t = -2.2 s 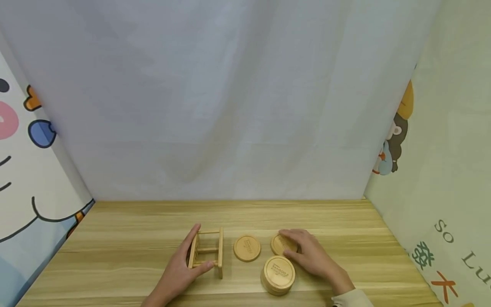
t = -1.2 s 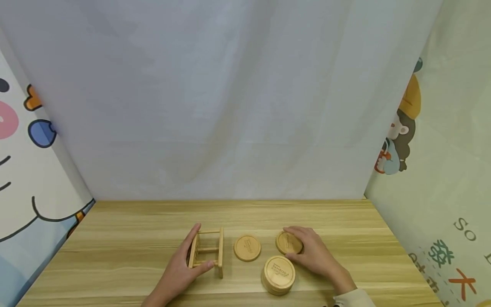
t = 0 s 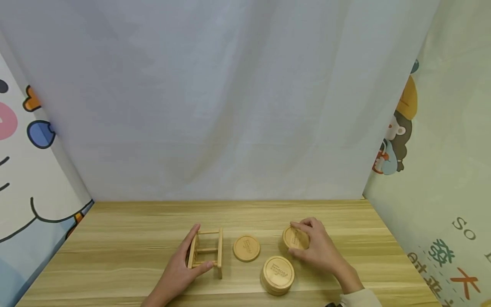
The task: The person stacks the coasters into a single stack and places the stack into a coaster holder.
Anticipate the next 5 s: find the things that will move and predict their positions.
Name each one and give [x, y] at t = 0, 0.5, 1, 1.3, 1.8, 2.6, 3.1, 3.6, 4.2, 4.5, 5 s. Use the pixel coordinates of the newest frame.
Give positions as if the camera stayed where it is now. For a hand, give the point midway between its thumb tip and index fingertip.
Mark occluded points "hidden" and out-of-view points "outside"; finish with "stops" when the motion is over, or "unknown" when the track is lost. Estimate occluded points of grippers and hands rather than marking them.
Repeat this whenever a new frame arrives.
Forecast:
round wooden coaster: [296, 239] [296, 238] [292, 243] [290, 248] [286, 256] [283, 263] [282, 266] [281, 269] stops
right hand: [284, 231] [284, 231] [279, 239] [276, 242] [273, 252] [271, 259] [269, 262] stops

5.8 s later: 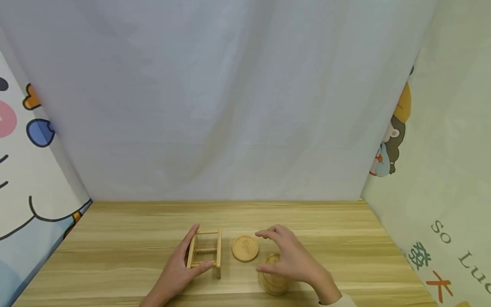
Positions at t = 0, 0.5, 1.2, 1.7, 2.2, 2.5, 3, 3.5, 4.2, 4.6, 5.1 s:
right hand: [252, 245] [244, 236] [237, 233] [236, 236] [237, 237] [237, 239] [235, 242] stops

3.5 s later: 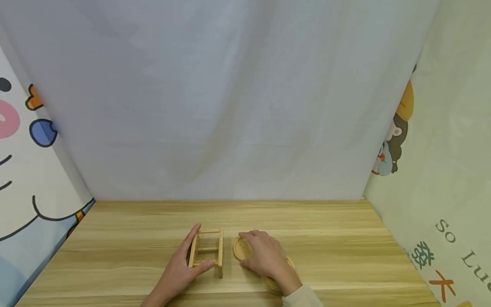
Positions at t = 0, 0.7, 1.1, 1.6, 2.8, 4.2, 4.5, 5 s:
round wooden coaster: [246, 248] [246, 249] [247, 249] [246, 247] [246, 239] [263, 240] [268, 242] [276, 242]
right hand: [237, 243] [238, 246] [238, 246] [239, 243] [237, 234] [253, 235] [257, 237] [264, 238]

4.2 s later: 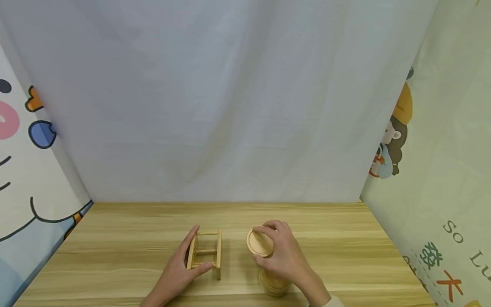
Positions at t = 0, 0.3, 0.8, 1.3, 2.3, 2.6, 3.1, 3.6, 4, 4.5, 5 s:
round wooden coaster: [261, 242] [266, 244] [273, 245] [283, 249] [285, 264] [284, 267] [285, 271] stops
right hand: [251, 238] [255, 239] [262, 240] [271, 244] [273, 255] [271, 260] [272, 264] [271, 266] [271, 267] [270, 268] [275, 271]

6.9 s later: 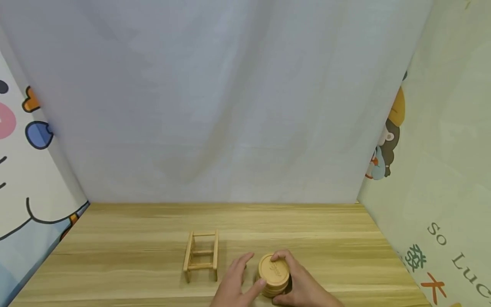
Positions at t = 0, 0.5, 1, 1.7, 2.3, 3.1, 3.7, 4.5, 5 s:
round wooden coaster: [274, 269] [274, 269] [273, 269] [273, 267] [273, 263] [265, 252] [268, 254] [268, 258] [265, 259]
stack of wooden coasters: [273, 275] [273, 276] [273, 276] [273, 274] [273, 270] [271, 258] [277, 258] stops
left hand: [256, 256] [259, 252] [263, 257] [263, 254] [262, 252] [256, 241] [261, 244] [262, 247] [264, 248]
right hand: [266, 272] [266, 272] [265, 272] [265, 269] [266, 265] [267, 249] [269, 248] [268, 251] [266, 251]

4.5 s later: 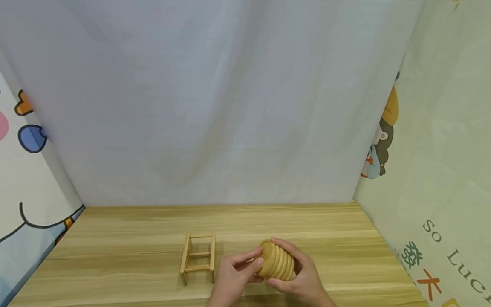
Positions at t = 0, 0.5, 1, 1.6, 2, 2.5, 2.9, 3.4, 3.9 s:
round wooden coaster: [265, 258] [263, 259] [243, 260] [214, 249] [194, 247] [186, 254] [180, 258] [180, 261] [181, 266]
stack of wooden coasters: [276, 261] [273, 261] [255, 262] [225, 250] [206, 247] [198, 253] [193, 258] [193, 260] [193, 265]
left hand: [260, 247] [261, 248] [242, 246] [213, 239] [194, 236] [187, 240] [182, 244] [185, 249] [185, 252]
right hand: [266, 251] [263, 251] [244, 253] [214, 245] [195, 243] [187, 247] [181, 252] [184, 253] [183, 258]

